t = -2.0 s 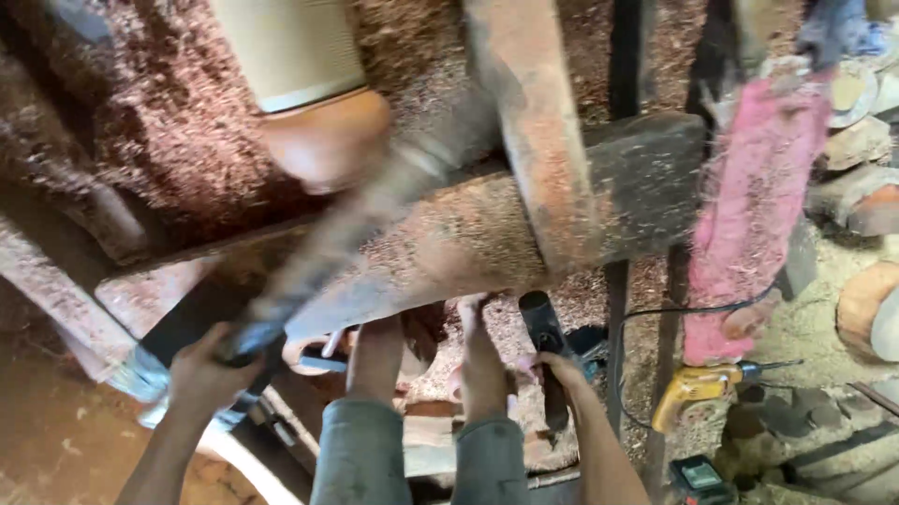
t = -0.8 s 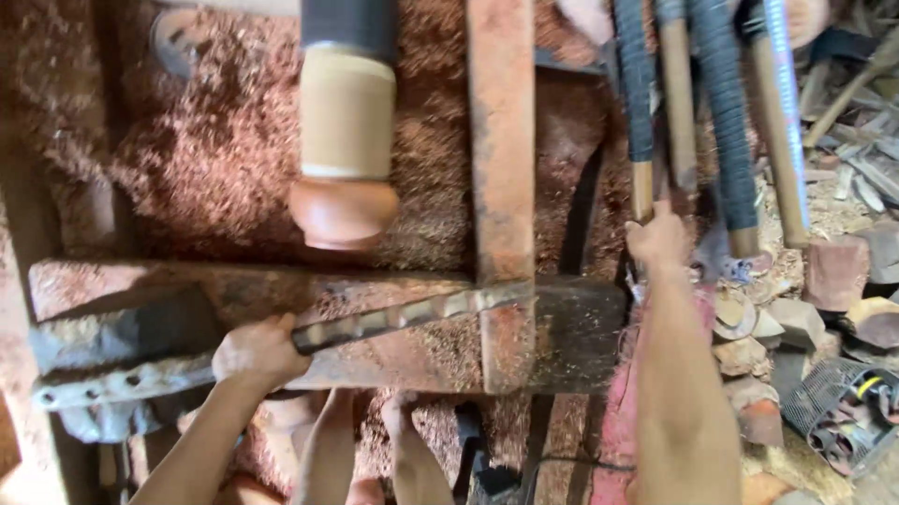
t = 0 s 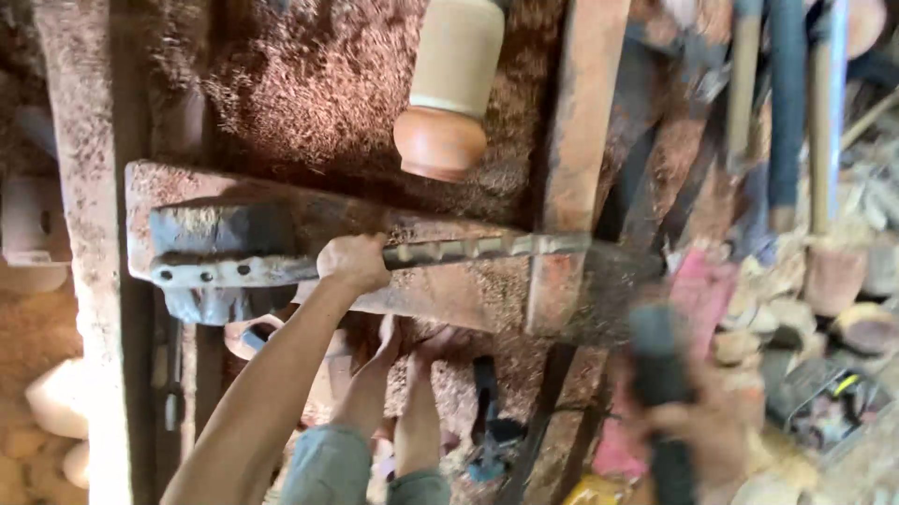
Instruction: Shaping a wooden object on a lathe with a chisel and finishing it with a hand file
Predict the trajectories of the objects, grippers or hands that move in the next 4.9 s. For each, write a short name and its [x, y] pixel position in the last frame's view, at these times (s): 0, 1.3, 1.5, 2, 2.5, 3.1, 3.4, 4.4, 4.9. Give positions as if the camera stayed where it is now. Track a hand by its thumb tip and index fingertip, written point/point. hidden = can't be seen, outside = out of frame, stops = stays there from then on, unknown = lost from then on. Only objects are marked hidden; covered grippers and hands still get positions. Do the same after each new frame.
long notched tool rest bar with holes: [372, 258] [389, 254] [389, 253] [389, 254] [395, 250] [365, 259] [369, 254] [381, 251] [392, 246]
long chisel with black wrapped handle: [657, 351] [463, 312] [461, 310] [448, 304] [452, 318] [500, 374] [503, 364] [463, 314] [469, 311]
left hand: [378, 268]/[377, 250] [426, 240]/[441, 222] [423, 244]/[440, 224] [425, 243]/[442, 217] [425, 235]/[451, 217] [400, 266]/[403, 246] [396, 257]/[440, 227] [427, 241]/[450, 227] [429, 252]/[454, 229]
right hand: [655, 433]/[644, 345] [470, 380]/[480, 314] [465, 379]/[477, 316] [442, 376]/[465, 315] [443, 400]/[465, 340] [516, 437]/[504, 393] [508, 446]/[494, 400] [437, 404]/[468, 349] [444, 399]/[471, 347]

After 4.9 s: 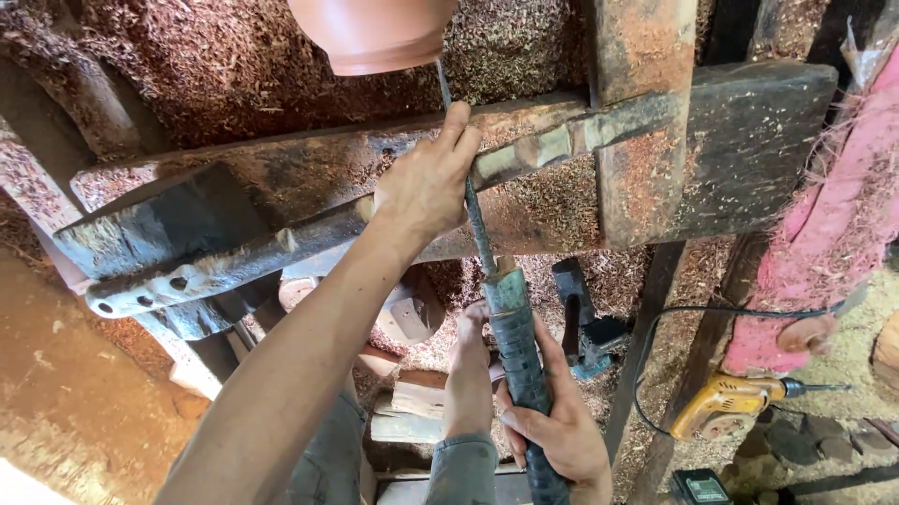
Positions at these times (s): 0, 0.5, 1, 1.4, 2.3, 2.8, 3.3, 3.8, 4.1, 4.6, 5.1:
left hand: [443, 194]/[469, 148] [441, 197]/[463, 151] [440, 175]/[463, 149] [442, 195]/[465, 150] [442, 197]/[462, 150] [442, 191]/[459, 152] [437, 201]/[459, 153] [438, 199]/[463, 152] stops
right hand: [505, 409]/[534, 317] [522, 403]/[544, 308] [509, 410]/[535, 316] [497, 412]/[529, 320] [519, 405]/[546, 310] [527, 402]/[549, 305] [501, 409]/[533, 314] [494, 411]/[529, 318] [505, 405]/[531, 312] [522, 402]/[545, 306] [503, 406]/[535, 312]

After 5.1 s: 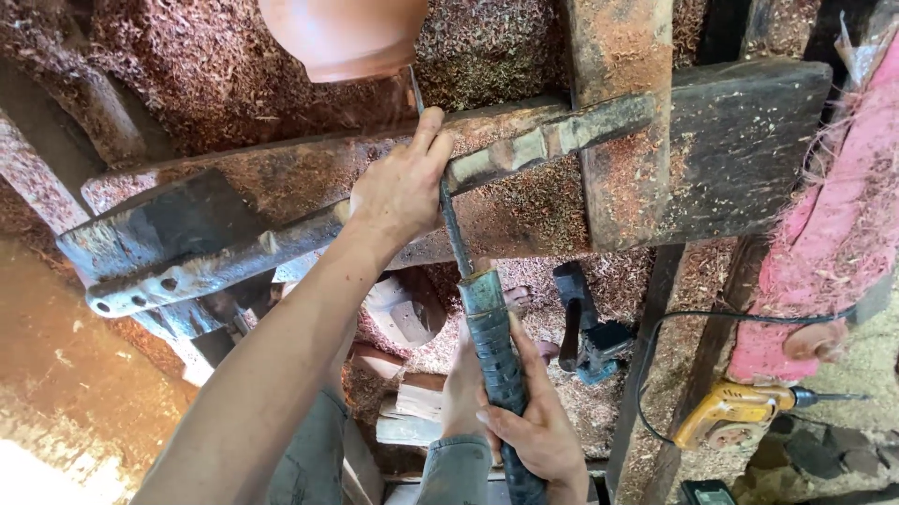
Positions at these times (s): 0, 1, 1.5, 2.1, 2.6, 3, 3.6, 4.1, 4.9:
long notched tool rest bar with holes: [372, 201] [374, 199] [371, 205] [354, 209] [340, 214] stops
long chisel with black wrapped handle: [485, 302] [490, 300] [497, 299] [528, 330] [504, 291] [500, 291] [487, 299] [470, 306] [484, 301]
left hand: [424, 200]/[441, 157] [425, 196]/[447, 154] [432, 210]/[442, 155] [432, 186]/[449, 156] [416, 195]/[429, 151] [418, 200]/[427, 154] [415, 190]/[425, 156] stops
right hand: [481, 410]/[517, 317] [489, 406]/[519, 316] [501, 408]/[528, 312] [576, 457]/[575, 368] [540, 404]/[537, 299] [531, 399]/[531, 296] [506, 413]/[520, 308] [479, 423]/[502, 319] [503, 411]/[515, 311]

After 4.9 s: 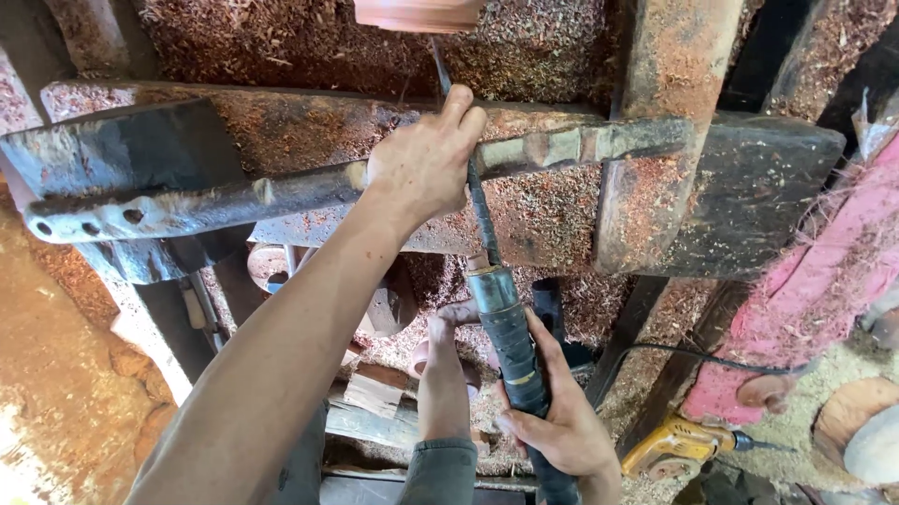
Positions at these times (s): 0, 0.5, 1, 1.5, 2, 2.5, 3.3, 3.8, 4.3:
long chisel with black wrapped handle: [496, 297] [497, 294] [483, 298] [474, 300] [491, 297] [499, 294] [481, 295] [474, 294] [501, 374]
left hand: [445, 162]/[462, 132] [443, 172]/[460, 135] [443, 168]/[463, 133] [443, 166]/[471, 130] [443, 167]/[463, 132] [439, 178]/[456, 138] [444, 167]/[462, 134] [445, 161]/[465, 128] [351, 207]/[307, 174]
right hand: [500, 415]/[525, 313] [506, 413]/[528, 309] [479, 414]/[511, 314] [469, 423]/[507, 319] [496, 413]/[520, 312] [512, 408]/[528, 305] [479, 412]/[509, 310] [463, 414]/[503, 314] outside/[537, 396]

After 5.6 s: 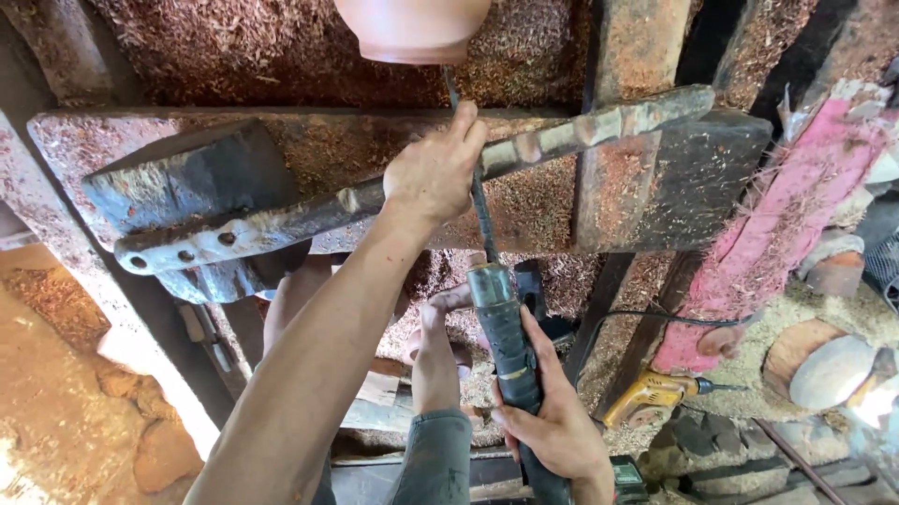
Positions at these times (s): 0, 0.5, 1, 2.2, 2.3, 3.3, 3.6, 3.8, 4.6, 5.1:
long chisel with black wrapped handle: [493, 295] [504, 291] [517, 287] [522, 286] [517, 286] [488, 293] [496, 291] [502, 290] [515, 285] [508, 286]
right hand: [493, 409]/[525, 309] [522, 402]/[537, 304] [544, 395]/[548, 296] [554, 390]/[550, 292] [548, 395]/[548, 295] [492, 413]/[517, 307] [509, 406]/[528, 304] [521, 401]/[533, 302] [544, 392]/[546, 292] [534, 396]/[540, 295]

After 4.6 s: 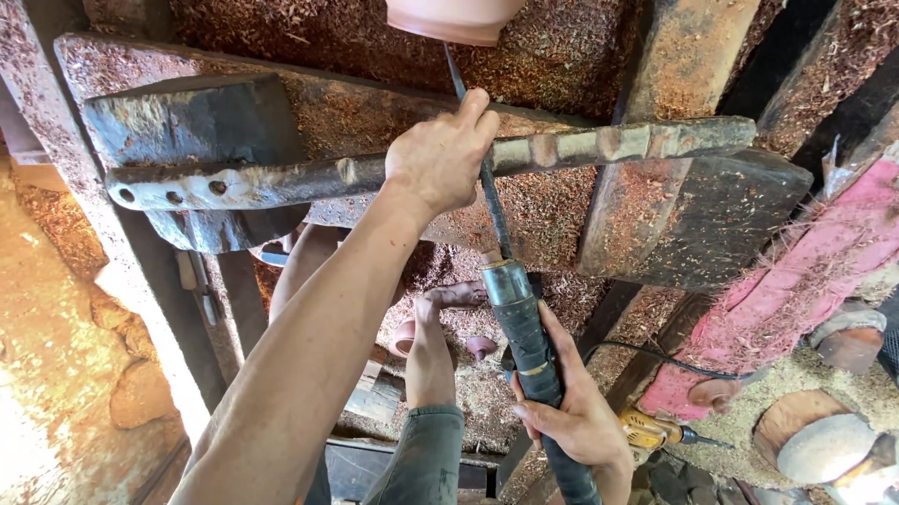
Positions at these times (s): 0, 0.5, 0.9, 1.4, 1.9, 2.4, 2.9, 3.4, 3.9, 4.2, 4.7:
long chisel with black wrapped handle: [508, 290] [500, 290] [488, 289] [471, 289] [465, 289] [484, 290] [498, 288] [510, 288] [509, 287] [508, 285] [500, 287]
left hand: [459, 170]/[479, 134] [460, 164]/[480, 132] [457, 169]/[479, 133] [450, 157]/[480, 130] [450, 151]/[483, 127] [454, 164]/[483, 125] [456, 159]/[475, 132] [455, 166]/[474, 131] stops
right hand: [516, 408]/[539, 304] [504, 410]/[533, 306] [478, 414]/[520, 311] [449, 413]/[502, 314] [438, 412]/[493, 316] [473, 412]/[515, 312] [500, 407]/[531, 308] [520, 407]/[542, 302] [521, 402]/[542, 301] [519, 402]/[541, 301] [506, 406]/[534, 305]

